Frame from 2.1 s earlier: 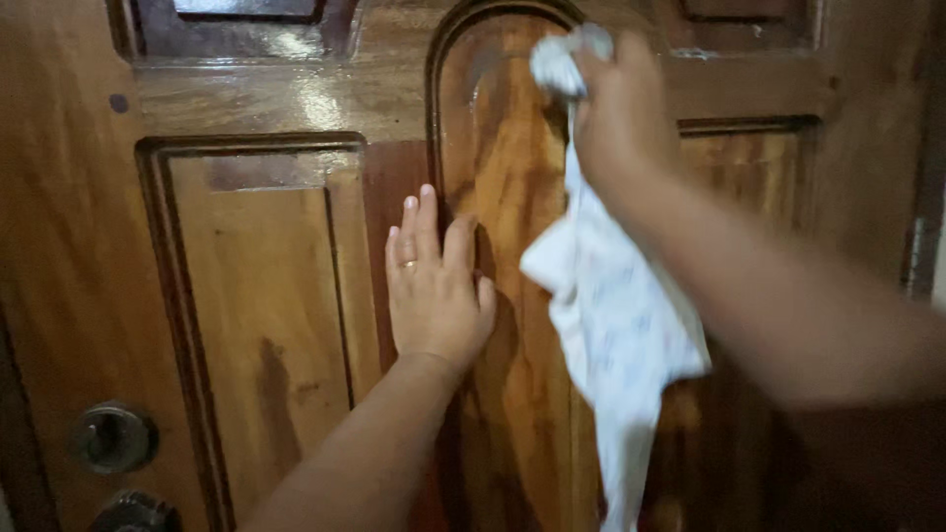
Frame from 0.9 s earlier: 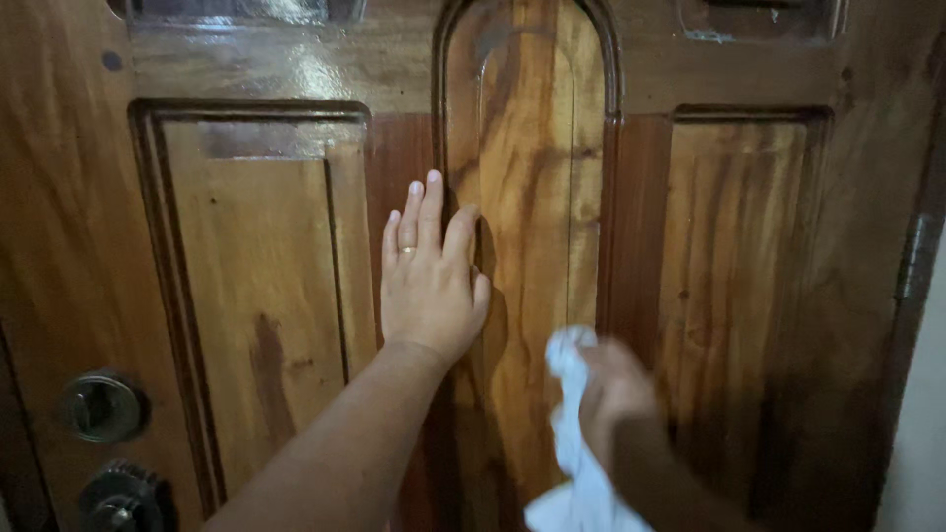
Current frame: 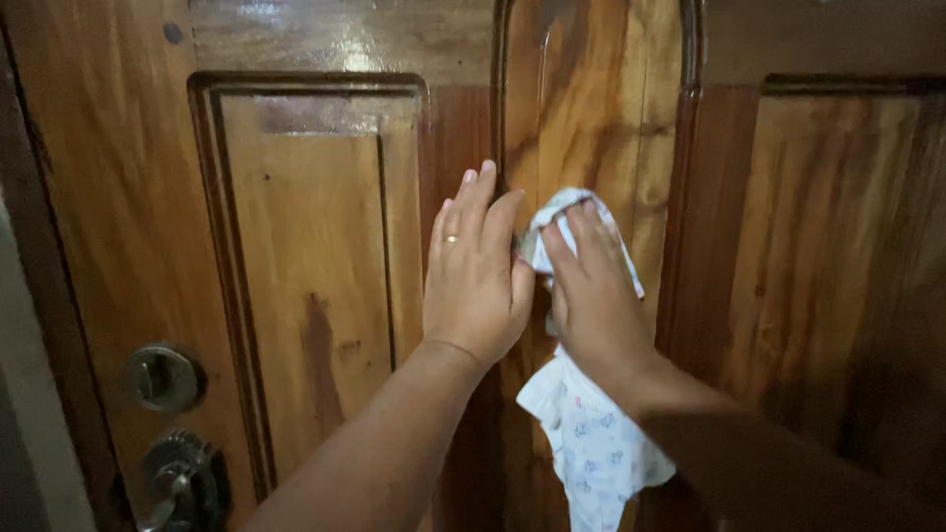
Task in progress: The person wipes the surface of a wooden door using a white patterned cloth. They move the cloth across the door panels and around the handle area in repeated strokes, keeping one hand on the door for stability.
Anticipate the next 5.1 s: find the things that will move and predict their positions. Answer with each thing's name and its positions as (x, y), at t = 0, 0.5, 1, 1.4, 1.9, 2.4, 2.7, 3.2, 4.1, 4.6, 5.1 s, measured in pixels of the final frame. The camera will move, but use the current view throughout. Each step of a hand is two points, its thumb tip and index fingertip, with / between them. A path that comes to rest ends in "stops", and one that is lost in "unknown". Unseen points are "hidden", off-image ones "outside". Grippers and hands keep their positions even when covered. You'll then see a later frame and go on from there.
white patterned cloth: (585, 406) (557, 268) (506, 505) (542, 341) (533, 476) (585, 277) (577, 363) (607, 424) (613, 488) (586, 408) (560, 393)
left hand: (512, 256)/(514, 194) (467, 285)/(471, 227) (436, 318)/(435, 259) (473, 316)/(470, 252) (462, 318)/(458, 256) (510, 307)/(509, 249) (517, 314)/(517, 252) (547, 330)/(543, 269) (579, 345)/(574, 286) (552, 329)/(546, 261) (502, 334)/(499, 267)
right hand: (561, 271)/(544, 220) (533, 71)/(506, 5) (515, 391)/(502, 343) (533, 196)/(510, 148) (549, 351)/(529, 307) (620, 97)/(605, 49) (615, 248)/(614, 185) (636, 326)/(627, 271) (617, 443)/(608, 388) (571, 250)/(575, 212) (532, 247)/(512, 204)

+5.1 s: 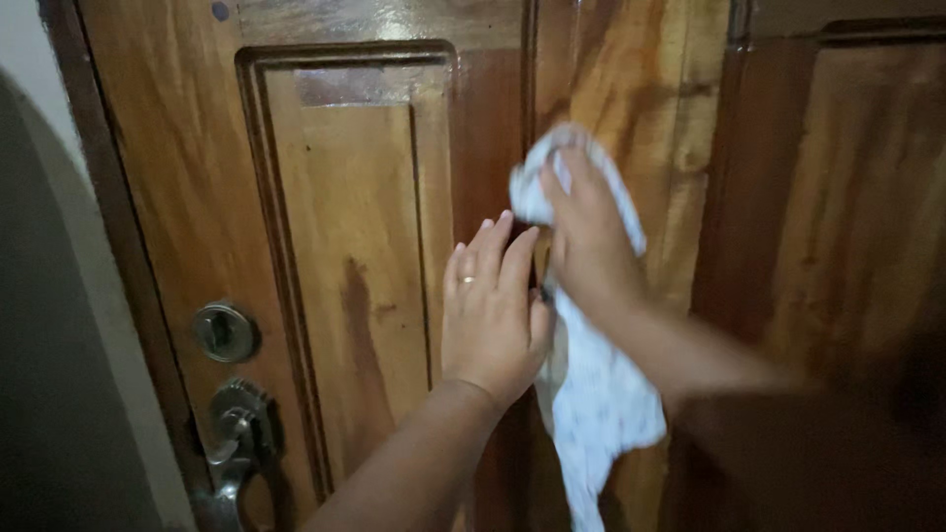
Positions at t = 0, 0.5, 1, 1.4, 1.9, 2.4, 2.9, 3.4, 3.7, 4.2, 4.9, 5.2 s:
white patterned cloth: (591, 355) (504, 322) (469, 341) (494, 346) (513, 353) (512, 303) (478, 299) (440, 300) (452, 315) (370, 287) (342, 262) (333, 273)
left hand: (533, 295)/(532, 229) (447, 284)/(435, 219) (428, 235)/(410, 206) (374, 197)/(395, 210) (459, 213)/(453, 208) (450, 260)/(453, 251) (405, 236)/(406, 229) (381, 224)/(384, 221) (363, 227)/(367, 225) (283, 204)/(292, 193) (252, 210)/(260, 197) (262, 215)/(271, 200)
right hand: (567, 210)/(548, 165) (487, 174)/(457, 122) (491, 219)/(465, 189) (510, 214)/(490, 208) (470, 220)/(470, 237) (516, 131)/(508, 126) (456, 164)/(437, 129) (442, 168)/(432, 129) (444, 151)/(455, 127) (321, 130)/(310, 106) (316, 115)/(302, 86) (307, 122)/(286, 81)

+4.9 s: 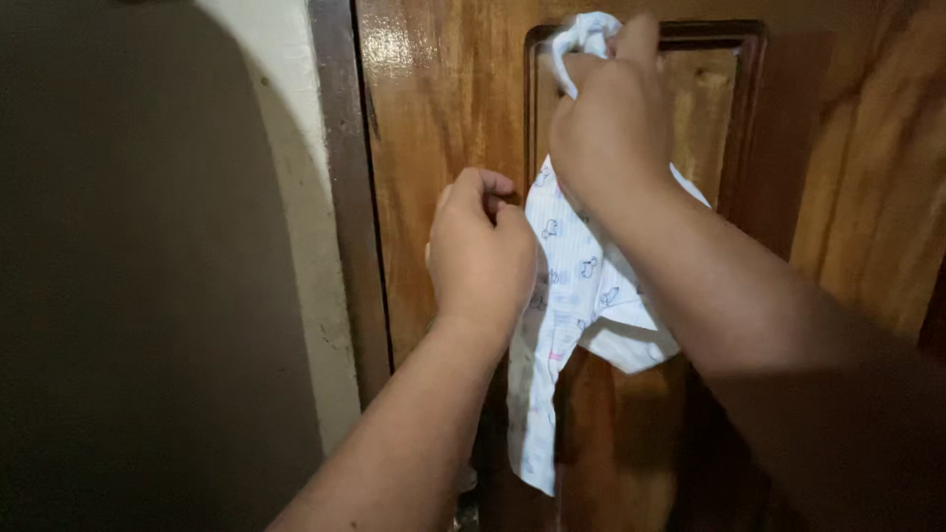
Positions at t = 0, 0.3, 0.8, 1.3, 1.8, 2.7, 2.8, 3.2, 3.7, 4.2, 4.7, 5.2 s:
white patterned cloth: (576, 266) (570, 278) (588, 414) (652, 278) (677, 273) (700, 284) (692, 308) (722, 279) (733, 288) (699, 380) (700, 434) (676, 412)
left hand: (507, 211)/(509, 197) (511, 217)/(514, 200) (516, 231)/(514, 207) (527, 227)/(517, 200) (542, 231)/(522, 195) (619, 236)/(590, 185) (621, 237)/(592, 187) (626, 236)/(598, 186) (662, 233)/(636, 181) (627, 235)/(598, 182) (575, 294)/(555, 241) (581, 318)/(560, 262)
right hand: (568, 107)/(550, 76) (561, 114)/(539, 70) (570, 273)/(567, 235) (615, 100)/(591, 78) (659, 109)/(627, 82) (715, 127)/(705, 111) (708, 149)/(698, 131) (710, 127)/(710, 103) (713, 124)/(717, 105) (689, 259)/(694, 221) (689, 312)/(685, 268) (683, 311)/(680, 261)

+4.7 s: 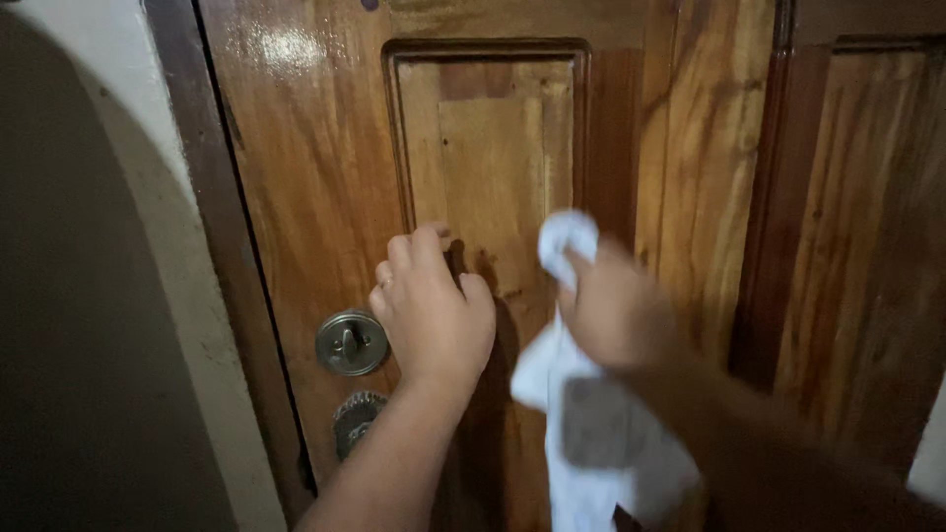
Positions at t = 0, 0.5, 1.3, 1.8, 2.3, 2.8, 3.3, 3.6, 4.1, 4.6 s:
white patterned cloth: (584, 392) (565, 376) (576, 368) (480, 319) (440, 460) (415, 346) (412, 464) (461, 449) (484, 448) (540, 336)
left hand: (464, 279)/(441, 232) (473, 301)/(448, 252) (453, 368)/(400, 306) (404, 365)/(349, 302) (355, 416)/(325, 323) (355, 403)/(327, 326) (340, 420)/(311, 342) (379, 402)/(343, 319) (415, 376)/(379, 308) (433, 387)/(381, 314)
right hand: (567, 287)/(563, 249) (564, 286)/(558, 243) (564, 260)/(542, 228) (456, 202)/(436, 148) (438, 380)/(430, 334) (400, 236)/(381, 187) (398, 372)/(374, 331) (439, 361)/(420, 318) (451, 364)/(434, 330) (523, 250)/(507, 221)

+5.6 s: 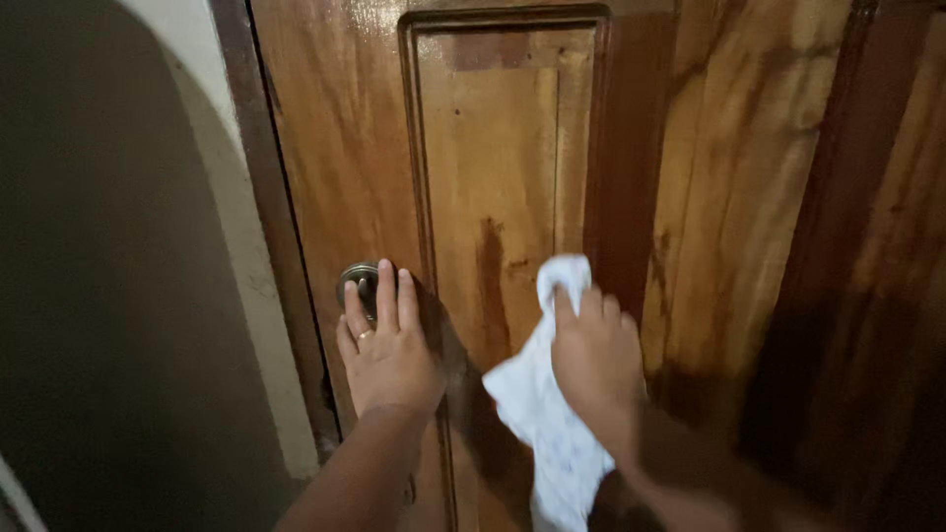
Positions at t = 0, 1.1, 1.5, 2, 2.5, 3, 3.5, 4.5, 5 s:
white patterned cloth: (550, 406) (622, 227) (614, 350) (620, 358) (600, 323) (519, 245) (533, 229) (463, 230) (461, 400)
left hand: (432, 348)/(400, 271) (431, 350)/(401, 269) (422, 349)/(397, 269) (424, 351)/(397, 267) (406, 353)/(399, 270) (429, 345)/(400, 268) (425, 349)/(407, 271) stops
right hand: (572, 330)/(561, 289) (641, 104)/(637, 66) (623, 251)/(609, 213) (603, 242)/(597, 220) (601, 203)/(595, 176) (567, 109)/(568, 77) (545, 66)/(530, 48) (439, 100)/(421, 50) (459, 325)/(442, 293)

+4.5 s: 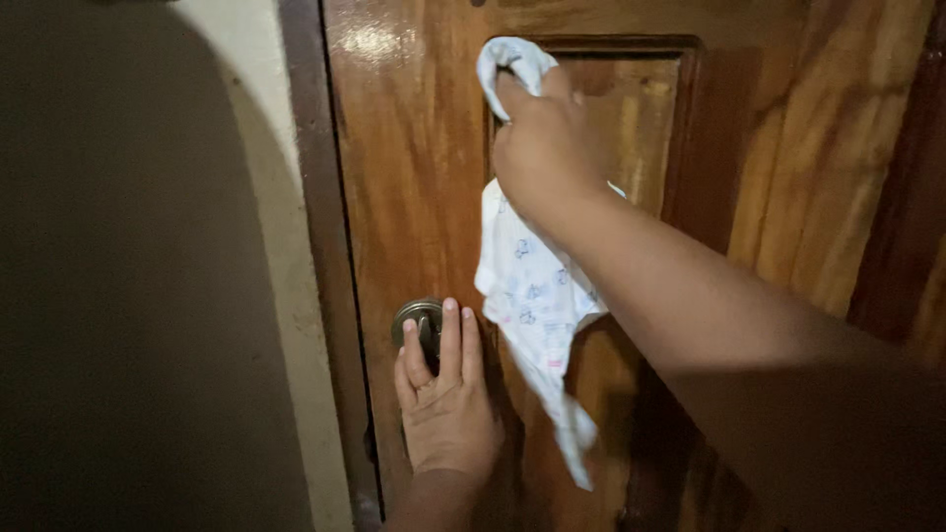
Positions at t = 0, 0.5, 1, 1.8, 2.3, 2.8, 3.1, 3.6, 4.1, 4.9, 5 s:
white patterned cloth: (532, 266) (529, 453) (611, 340) (629, 335) (714, 356) (756, 348) (771, 278) (801, 333) (824, 247) (857, 236) (860, 265)
left hand: (479, 391)/(462, 305) (477, 393)/(463, 311) (480, 399)/(462, 307) (601, 356)/(570, 266) (664, 304)/(629, 247) (739, 258)/(687, 206) (767, 234)/(718, 179) (782, 250)/(735, 192) (834, 257)/(789, 194) (833, 276)/(784, 219) (827, 280)/(777, 222)
right hand: (514, 129)/(496, 78) (522, 368)/(500, 333) (597, 226)/(582, 201) (636, 231)/(627, 199) (696, 243)/(685, 213) (723, 241)/(724, 187) (748, 139)/(743, 91) (769, 212)/(753, 176) (849, 129)/(862, 84) (910, 135)/(934, 83) (911, 169)/outside

